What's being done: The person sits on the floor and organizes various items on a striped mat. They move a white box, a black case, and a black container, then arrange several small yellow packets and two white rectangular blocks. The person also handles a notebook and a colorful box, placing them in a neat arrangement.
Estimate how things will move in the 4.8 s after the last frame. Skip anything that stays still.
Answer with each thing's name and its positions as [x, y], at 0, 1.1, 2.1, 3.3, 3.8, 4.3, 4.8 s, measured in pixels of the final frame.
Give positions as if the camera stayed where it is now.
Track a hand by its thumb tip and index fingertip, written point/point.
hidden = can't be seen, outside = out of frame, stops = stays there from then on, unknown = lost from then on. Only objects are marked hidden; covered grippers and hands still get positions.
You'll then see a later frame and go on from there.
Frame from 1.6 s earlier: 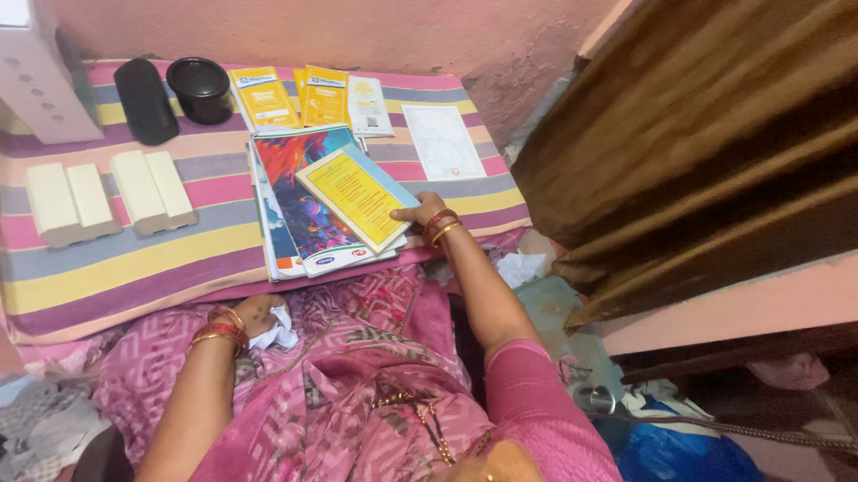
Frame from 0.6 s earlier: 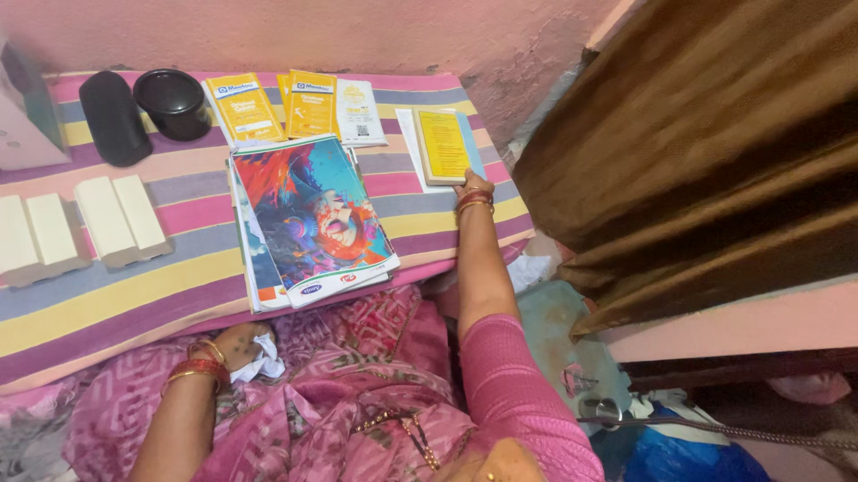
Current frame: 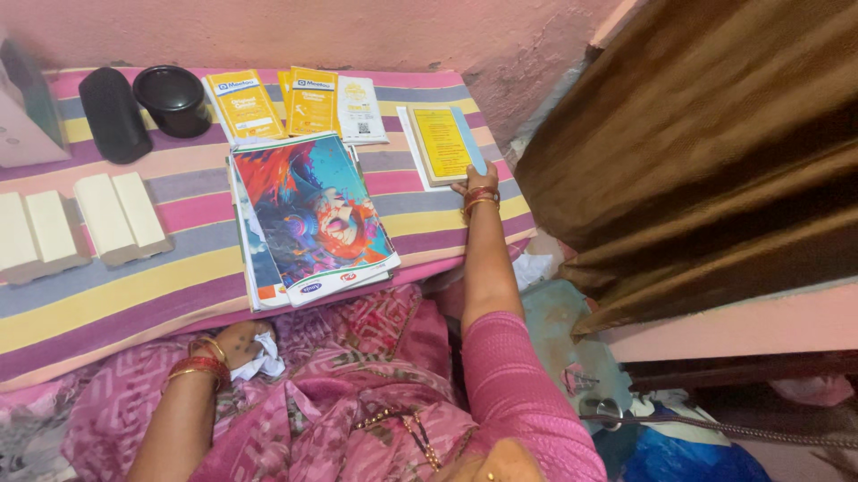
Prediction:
notebook with colorful face cover: [314, 214] [314, 214] [343, 204] [453, 144] stops
left hand: [257, 349]/[272, 344] [270, 340]/[283, 332] stops
right hand: [470, 163]/[483, 156] [432, 197]/[444, 205] [421, 200]/[419, 198] [477, 170]/[487, 170] [474, 185]/[493, 174] [476, 179]/[491, 173] [463, 182]/[463, 185]

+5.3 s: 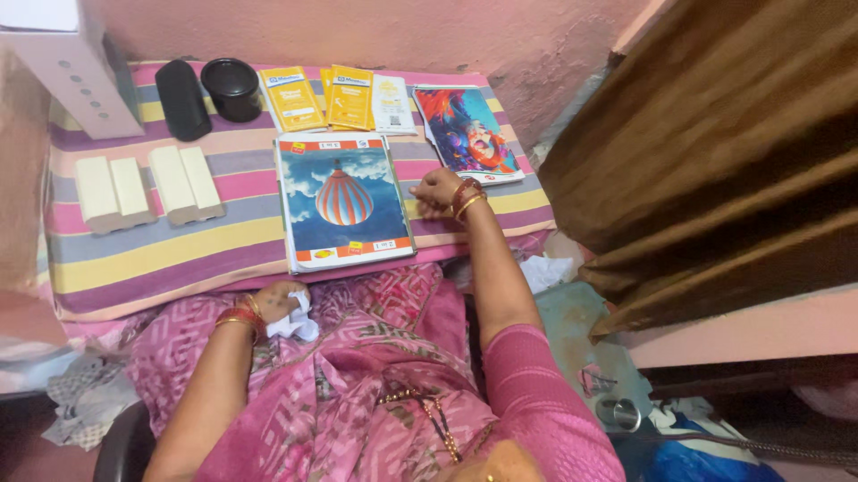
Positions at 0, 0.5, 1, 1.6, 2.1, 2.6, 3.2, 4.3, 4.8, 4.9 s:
notebook with hot air balloon cover: [343, 199] [347, 197] [343, 197] [338, 192] [415, 139] [475, 135] [478, 136] [471, 132] stops
large plain white notebook: hidden hidden hidden [347, 205] [347, 205] [347, 205] [347, 205] [347, 205] [385, 182] [406, 164]
crumpled white cloth: [295, 319] [280, 321] [283, 316] [285, 317] [288, 321] [287, 317] [289, 319] [306, 307] [317, 323] [310, 330]
left hand: [296, 306]/[306, 305] [296, 278]/[295, 297] [292, 267]/[297, 290] [293, 268]/[298, 292] [297, 271]/[301, 293] [296, 268]/[299, 292] [297, 270]/[299, 295] [306, 259]/[315, 269] [341, 295]/[341, 304] [340, 308]/[336, 314]
right hand: [413, 191]/[423, 202] [392, 233]/[408, 218] [385, 223]/[404, 214] [385, 219]/[380, 195] [480, 154]/[488, 134] [511, 163]/[523, 153] [514, 175]/[537, 175] [355, 280]/[348, 288] [420, 216]/[418, 202] [446, 199]/[443, 188]

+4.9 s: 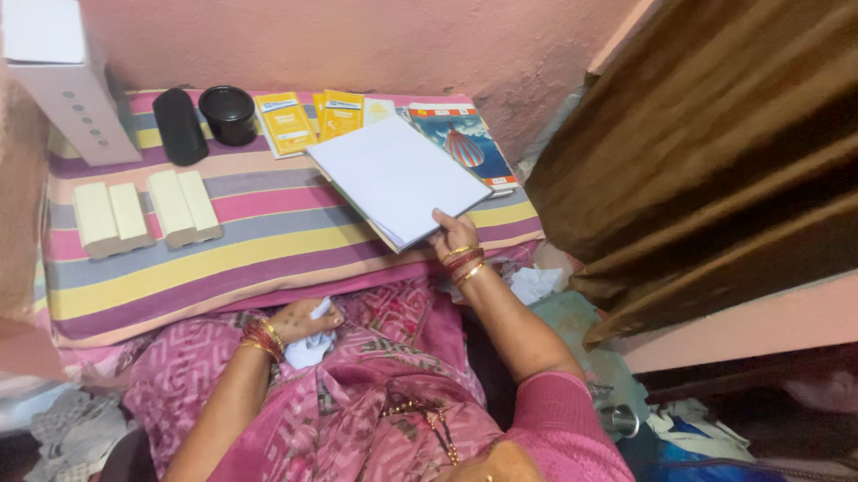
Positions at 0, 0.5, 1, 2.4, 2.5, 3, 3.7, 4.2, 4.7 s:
large plain white notebook: [398, 181] [474, 134] [468, 149] [454, 140] stops
white paper packet with QR code: [379, 111] [379, 111] [379, 111] [379, 111] [379, 111] [378, 120] [464, 104] [472, 115] [472, 115]
white paper packet with QR code: hidden hidden hidden hidden hidden hidden [385, 130] [382, 123] [372, 102]
crumpled white cloth: [310, 345] [305, 348] [305, 346] [316, 346] [314, 345] [325, 336] [319, 338] stops
left hand: [338, 322]/[335, 328] [327, 340]/[318, 341] [325, 338]/[315, 340] [342, 339]/[337, 333] stops
right hand: [438, 213]/[435, 202] [494, 160]/[498, 155] [480, 183]/[489, 192] [377, 175]/[390, 178] [377, 164]/[390, 162] [372, 153]/[392, 139] [461, 129]/[466, 118] [387, 155]/[396, 146] [393, 131]/[395, 133]

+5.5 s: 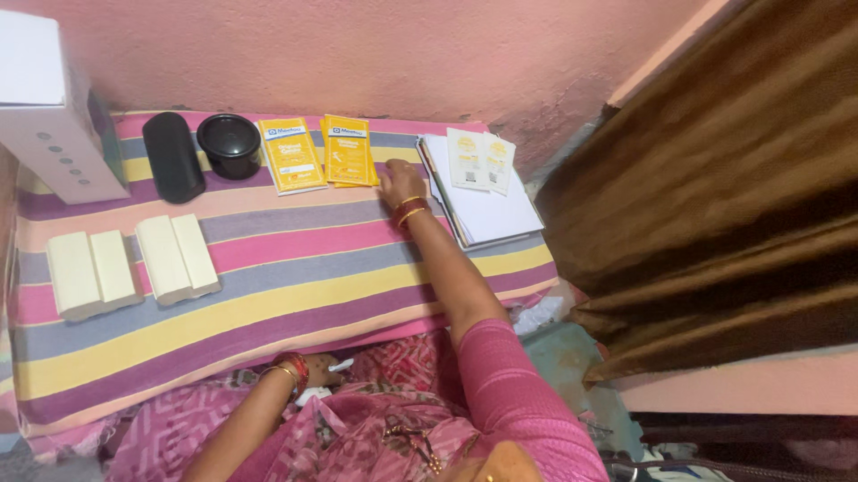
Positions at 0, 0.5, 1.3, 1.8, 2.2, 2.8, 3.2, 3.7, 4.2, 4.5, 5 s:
yellow paper packet: [349, 150] [351, 156] [448, 157] stops
yellow paper packet: hidden [338, 154] [338, 154] [347, 149] [405, 150] [510, 196] stops
yellow paper packet: [291, 155] [291, 155] [291, 155] [291, 155] [291, 155] [291, 155] [291, 155] [304, 178] [486, 190] [481, 213] [481, 213]
left hand: [343, 381]/[337, 365] [340, 380]/[332, 377] [341, 380]/[334, 375] [345, 377]/[337, 372] [341, 377]/[334, 369] [340, 378]/[333, 370] [343, 380]/[338, 365] [342, 376]/[335, 372] [339, 379]/[332, 371] [339, 380]/[332, 370] [338, 380]/[328, 386]
right hand: [382, 174]/[388, 165] [352, 181]/[352, 181] [408, 180]/[408, 174] [348, 183]/[350, 183] [421, 182]/[424, 180] [493, 209]/[492, 204] [317, 195]/[317, 173] [322, 206]/[322, 204] [481, 219]/[485, 217] [432, 218]/[430, 206] [300, 188]/[301, 187]

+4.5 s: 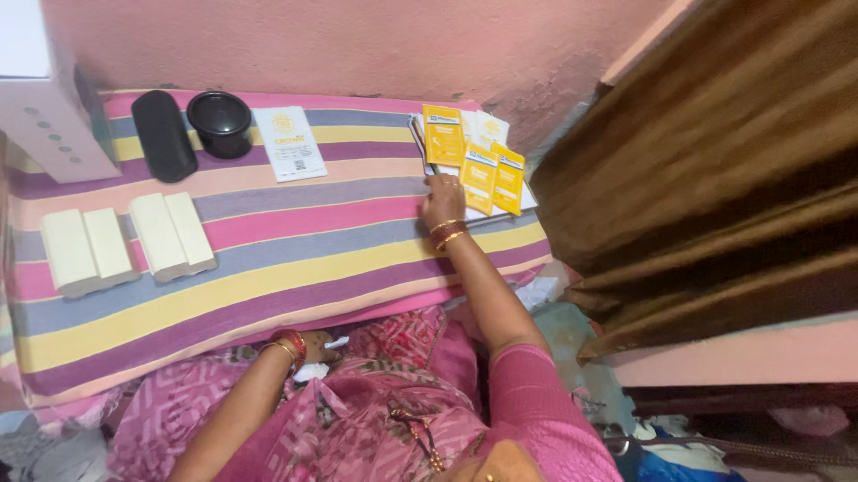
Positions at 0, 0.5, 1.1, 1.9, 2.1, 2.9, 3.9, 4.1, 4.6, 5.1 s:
white paper packet with QR code: [290, 143] [286, 139] [403, 131] [477, 157] stops
crumpled white cloth: [314, 368] [317, 368] [310, 365] [317, 363] [316, 370] [305, 330] [376, 242] [371, 249] [377, 247] [380, 244]
round black container: [220, 123] [220, 123] [220, 123] [220, 123] [220, 123] [220, 123] [220, 123] [216, 118] [303, 122] [413, 144]
left hand: [339, 358]/[332, 348] [339, 357]/[329, 363] [337, 354]/[330, 342] [340, 352]/[330, 355] [346, 358]/[342, 360] [280, 306]/[292, 304] [271, 207]/[260, 192] [245, 153]/[217, 112] [325, 142]/[294, 96] [425, 165]/[408, 129]
right hand: [428, 196]/[425, 184] [295, 168]/[297, 168] [424, 171]/[424, 162] [370, 321]/[361, 305] [361, 353]/[350, 337] [326, 321]/[322, 308] [380, 250]/[373, 233] [362, 272]/[369, 239] [366, 270]/[374, 237] [369, 267]/[376, 233]

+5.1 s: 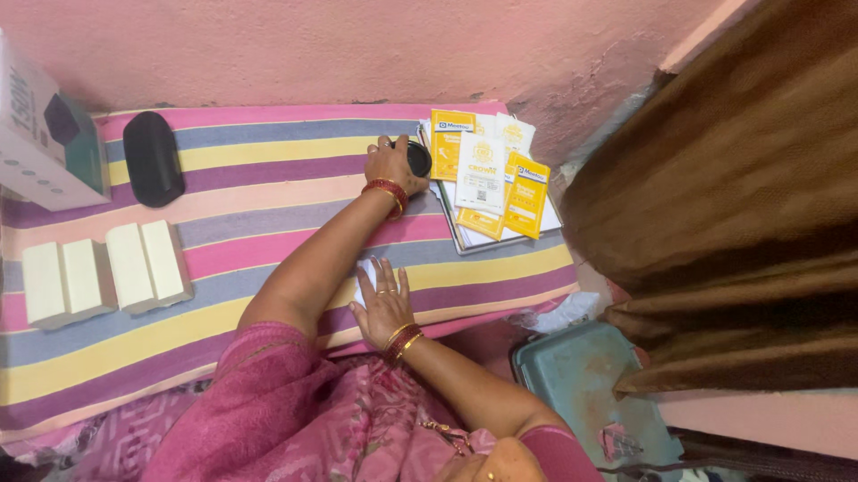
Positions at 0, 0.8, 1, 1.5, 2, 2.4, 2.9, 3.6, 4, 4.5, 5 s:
crumpled white cloth: [367, 278] [368, 286] [369, 283] [374, 280] [377, 285] [374, 286] [378, 280] [371, 270] [326, 298] [298, 375] hidden
round black container: [410, 162] [436, 214] stops
black glasses case: [153, 158] [146, 159] [191, 150] [408, 155] [405, 162] stops
tall white cardboard box: [44, 131] [44, 131] [44, 131] [44, 131] [44, 131] [65, 88] [364, 83] [356, 135] stops
cream rectangular block: [147, 265] [147, 265] [147, 265] [147, 265] [147, 265] [147, 265] [147, 265] [147, 265] [127, 258] [304, 253] [498, 295]
left hand: [425, 186]/[406, 143] [195, 182]/[132, 141] [232, 173]/[172, 136] [418, 160]/[388, 142] [153, 134]/[59, 105] [141, 138]/[15, 122] [382, 127]/[325, 92] [316, 269]/[287, 230] [186, 289]/[122, 262] [304, 295]/[278, 247] [507, 324]/[511, 290]
right hand: [353, 305]/[363, 266] [354, 313]/[363, 275] [354, 311]/[364, 273] [359, 308]/[366, 270] [361, 311]/[369, 274] [359, 312]/[367, 275] [363, 307]/[371, 271] [368, 291]/[363, 267] [342, 315]/[319, 307] [324, 386]/[293, 383] [312, 393]/[291, 384]

